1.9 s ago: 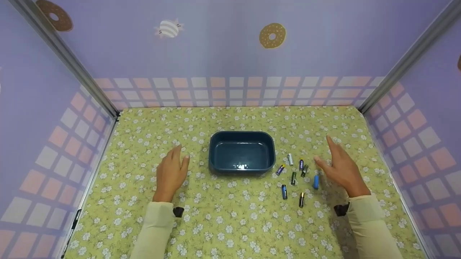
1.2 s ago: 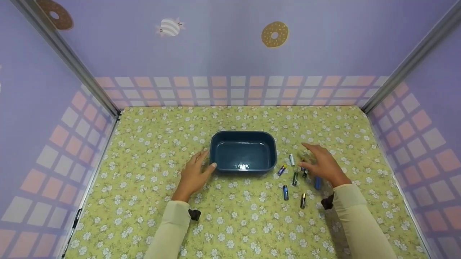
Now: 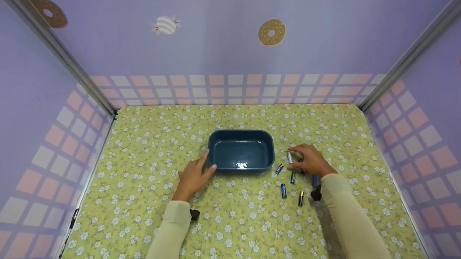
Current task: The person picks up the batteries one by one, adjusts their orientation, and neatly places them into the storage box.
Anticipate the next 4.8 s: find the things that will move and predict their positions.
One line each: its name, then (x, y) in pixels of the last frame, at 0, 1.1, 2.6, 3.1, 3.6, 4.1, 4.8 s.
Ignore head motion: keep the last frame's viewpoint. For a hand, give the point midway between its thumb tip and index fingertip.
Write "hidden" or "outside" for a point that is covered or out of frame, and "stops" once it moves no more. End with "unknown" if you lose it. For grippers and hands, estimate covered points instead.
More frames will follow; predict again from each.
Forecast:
pale blue-white battery: (290, 158) (289, 157) (262, 145) (244, 144) (230, 145) (221, 146) (217, 150)
right hand: (285, 156) (284, 155) (256, 142) (240, 142) (227, 143) (217, 144) (213, 148)

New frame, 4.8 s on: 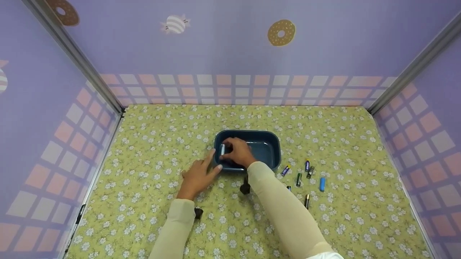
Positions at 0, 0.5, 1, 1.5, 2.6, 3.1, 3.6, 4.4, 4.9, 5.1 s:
right hand: (219, 148) (218, 150) (217, 152) (218, 152) (228, 133) (259, 124) (288, 131) (303, 151) (303, 160) (303, 160)

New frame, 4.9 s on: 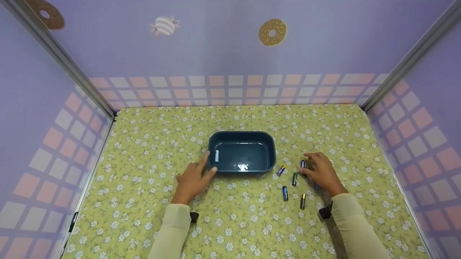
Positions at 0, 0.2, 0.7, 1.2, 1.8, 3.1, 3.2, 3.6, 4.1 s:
blue battery with yellow tip: (303, 165) (303, 165) (302, 164) (303, 164) (302, 163) (287, 151) (284, 150) (270, 146) (250, 144)
right hand: (298, 159) (298, 159) (298, 160) (297, 161) (297, 161) (283, 149) (280, 148) (266, 145) (247, 143)

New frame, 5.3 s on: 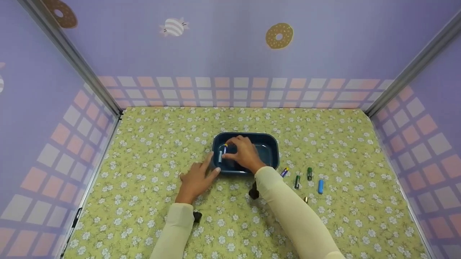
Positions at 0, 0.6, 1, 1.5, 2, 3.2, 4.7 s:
right hand: (222, 148) (220, 152) (220, 153) (220, 153) (220, 153) (260, 125) (284, 167)

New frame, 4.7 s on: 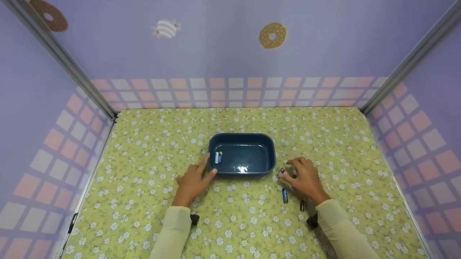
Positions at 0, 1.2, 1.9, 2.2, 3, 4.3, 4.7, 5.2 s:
blue battery with yellow tip: (282, 172) (281, 172) (281, 171) (281, 171) (283, 168) (266, 144) (249, 142) (233, 145)
right hand: (280, 167) (279, 171) (278, 170) (278, 170) (280, 166) (263, 143) (246, 141) (230, 144)

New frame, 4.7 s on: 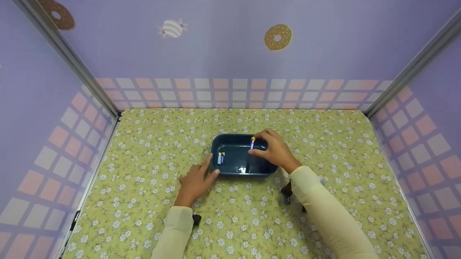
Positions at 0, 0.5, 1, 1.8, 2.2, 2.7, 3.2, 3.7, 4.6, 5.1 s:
blue battery with yellow tip: (252, 143) (236, 146) (228, 150) (225, 156) stops
right hand: (249, 143) (233, 145) (225, 149) (223, 155) (223, 155) (223, 156) (223, 155) (229, 145) (278, 134) (297, 143)

